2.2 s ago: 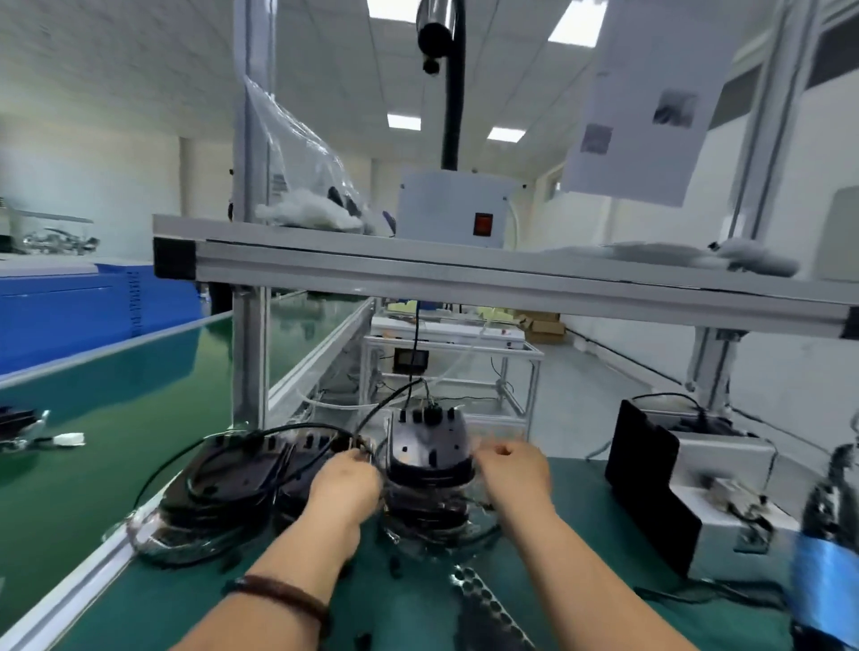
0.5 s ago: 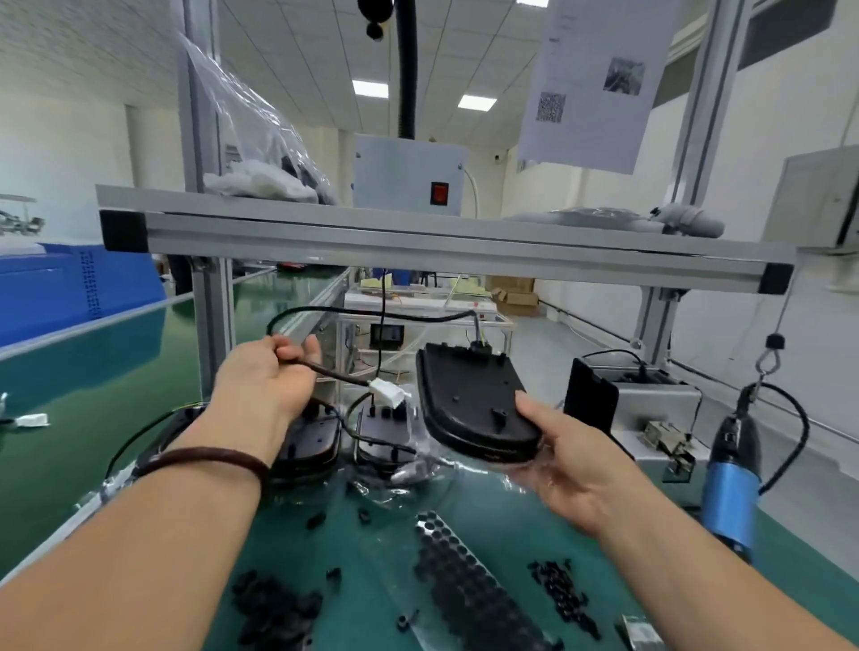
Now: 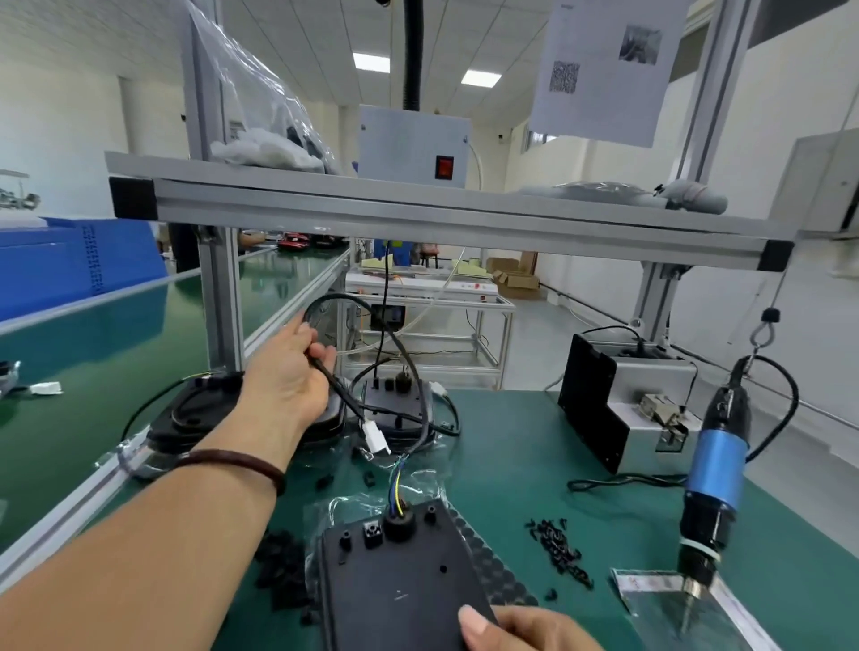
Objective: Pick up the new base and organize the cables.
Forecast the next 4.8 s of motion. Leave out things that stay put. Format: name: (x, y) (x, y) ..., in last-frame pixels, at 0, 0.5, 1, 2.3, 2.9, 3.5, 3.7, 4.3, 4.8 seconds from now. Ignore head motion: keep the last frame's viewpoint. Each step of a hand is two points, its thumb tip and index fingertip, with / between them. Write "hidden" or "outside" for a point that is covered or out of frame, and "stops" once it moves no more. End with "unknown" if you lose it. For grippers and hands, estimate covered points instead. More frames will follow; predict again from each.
black plastic base with cable: (403, 591) (400, 609) (400, 589) (408, 594) (391, 565) (387, 572) (385, 587) (403, 621) (401, 622)
left hand: (309, 333)/(307, 313) (315, 339)/(315, 319) (368, 274)/(372, 243) (442, 240)/(427, 240) (427, 229)/(416, 272) (395, 244)/(387, 281) (350, 351)/(345, 345) (423, 492)/(408, 466) (416, 542)/(414, 535)
right hand: outside (481, 548)/(489, 606) (367, 380)/(381, 355) (553, 239)/(555, 262) (645, 151)/(640, 163) (656, 154)/(651, 161) (615, 210)/(611, 218) (442, 403)/(447, 406) (423, 437)/(439, 483)

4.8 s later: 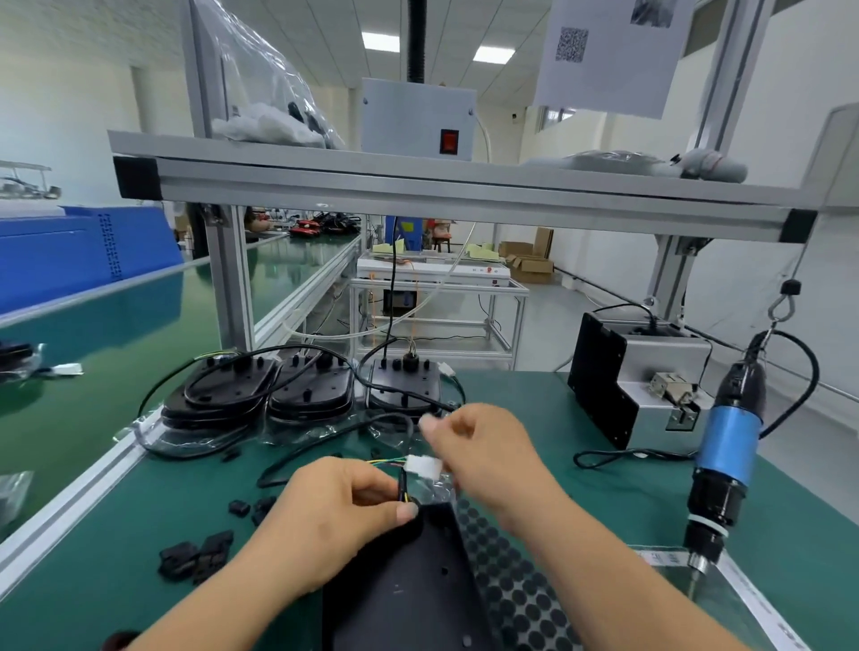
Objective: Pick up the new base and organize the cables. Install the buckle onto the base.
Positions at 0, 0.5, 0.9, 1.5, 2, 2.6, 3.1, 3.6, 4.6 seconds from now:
black plastic base with cable: (403, 588) (406, 589) (409, 602) (404, 596) (400, 605) (403, 578) (396, 570) (409, 586) (417, 605)
small black buckle: (335, 454) (335, 454) (335, 454) (335, 454) (335, 454) (335, 454) (356, 464) (376, 474) (374, 493)
left hand: (418, 513)/(416, 506) (417, 505)/(419, 508) (416, 532)/(418, 503) (293, 444)/(305, 405) (215, 374)/(231, 355) (379, 522)/(389, 502) (372, 519)/(382, 496) (368, 507)/(382, 471) (372, 502)/(365, 492)
right hand: (425, 411)/(441, 457) (383, 453)/(406, 467) (411, 468)/(417, 480) (387, 471)/(389, 476) (372, 496)/(344, 493) (374, 441)/(370, 447) (338, 453)/(345, 452) (380, 471)/(382, 465) (371, 477)/(374, 471)

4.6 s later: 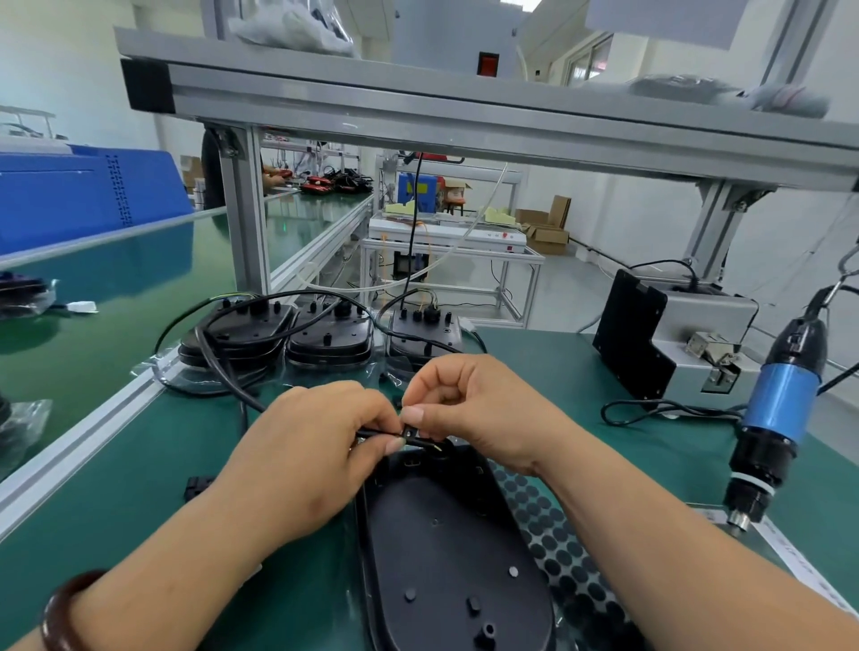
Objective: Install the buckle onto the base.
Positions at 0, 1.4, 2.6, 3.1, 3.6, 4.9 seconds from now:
black plastic base with cable: (450, 544) (450, 559) (445, 545) (446, 548) (447, 566) (447, 562)
small black buckle: (408, 430) (415, 455) (422, 456) (419, 458) (414, 456) (411, 439)
left hand: (403, 441)/(396, 431) (416, 479)/(444, 431) (428, 465)/(431, 460) (430, 479)/(448, 426) (428, 470)/(438, 440) (426, 459)/(414, 427)
right hand: (401, 417)/(405, 409) (420, 453)/(424, 447) (567, 433)/(575, 442) (533, 408)/(541, 421) (411, 438)/(412, 445) (411, 444)/(412, 444)

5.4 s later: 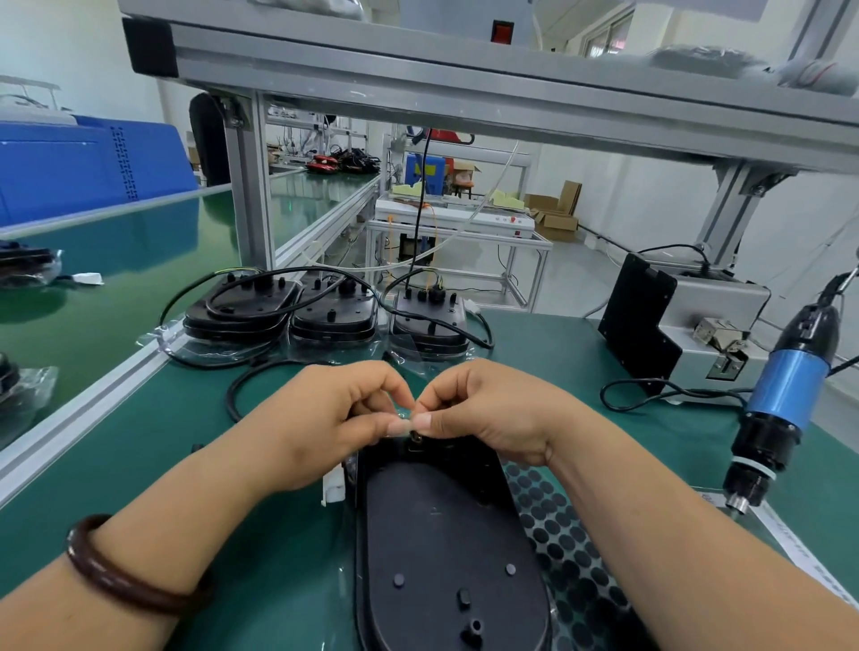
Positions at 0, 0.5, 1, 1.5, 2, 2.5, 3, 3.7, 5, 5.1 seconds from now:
black plastic base with cable: (446, 537) (447, 537) (449, 538) (449, 536) (455, 547) (460, 546) (461, 553) (459, 551) (452, 546) (452, 545)
small black buckle: (413, 432) (413, 435) (412, 428) (409, 422) (410, 439) (406, 440) (418, 431) (429, 438) stops
left hand: (412, 424)/(413, 414) (409, 435)/(422, 414) (414, 411)/(424, 402) (416, 404)/(424, 390) (419, 462)/(426, 414) (419, 458)/(415, 432) (414, 432)/(425, 408) (441, 456)/(453, 424) (450, 457)/(461, 406) (451, 456)/(463, 407)
right hand: (406, 429)/(409, 433) (405, 423)/(415, 429) (408, 418)/(418, 415) (419, 420)/(416, 422) (433, 427)/(426, 428) (431, 433)/(431, 439) (437, 435)/(446, 443) (452, 453)/(434, 451) (448, 447)/(434, 454) (448, 446)/(436, 453)

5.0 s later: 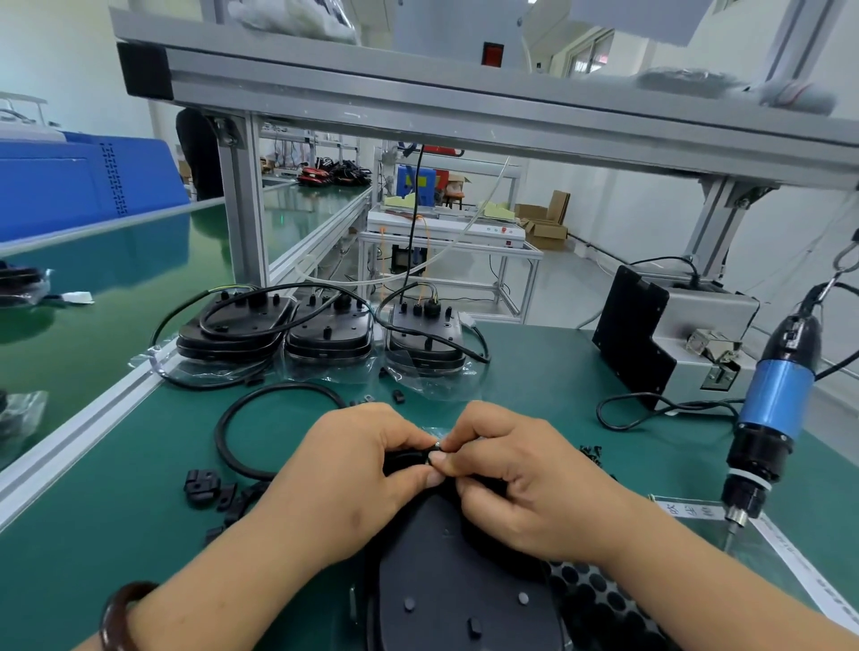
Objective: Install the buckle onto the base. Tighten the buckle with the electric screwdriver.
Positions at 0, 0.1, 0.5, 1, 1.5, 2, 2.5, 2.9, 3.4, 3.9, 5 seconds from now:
black plastic base with cable: (456, 570) (457, 570) (456, 563) (450, 558) (452, 552) (450, 549) (455, 553) (463, 566) (465, 569) (462, 567) hidden
blue and black electric screwdriver: (776, 399) (776, 399) (776, 399) (776, 399) (776, 399) (750, 384) (763, 290) (517, 262) (503, 266) (502, 266) hidden
left hand: (451, 478)/(462, 426) (453, 477)/(464, 427) (446, 472)/(440, 457) (445, 478)/(451, 459) (443, 491)/(445, 447) (439, 492)/(440, 448) (445, 482)/(446, 472) (447, 471)/(439, 446) stops
right hand: (450, 467)/(435, 474) (450, 466)/(438, 473) (481, 408)/(460, 402) (513, 387)/(508, 414) (802, 299)/(777, 327) (699, 372)/(719, 392) (692, 267)/(707, 269) (448, 277)/(475, 240) (442, 273)/(465, 233) (437, 274)/(462, 237) unknown

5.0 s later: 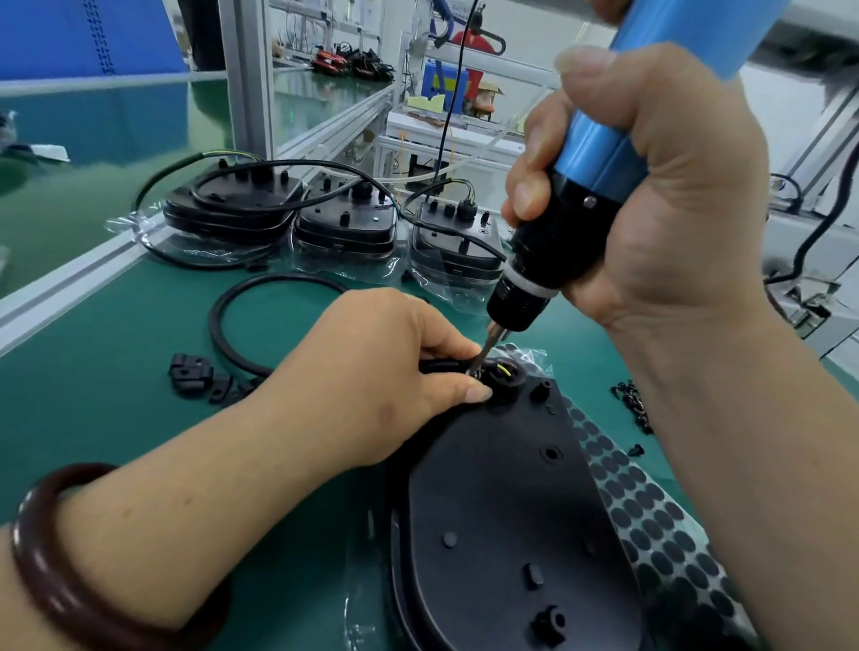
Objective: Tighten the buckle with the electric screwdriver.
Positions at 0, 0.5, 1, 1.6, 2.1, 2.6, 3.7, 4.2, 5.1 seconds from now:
black plastic base with cable: hidden hidden (509, 511) (497, 511) (504, 509) (508, 508) (499, 492) (489, 486) (500, 492)
blue and black electric screwdriver: hidden hidden (658, 59) (677, 21) (678, 18) (685, 13) outside outside outside
small black buckle: hidden hidden (474, 374) (477, 375) (476, 374) (479, 374) (488, 371) (481, 372) (497, 367)

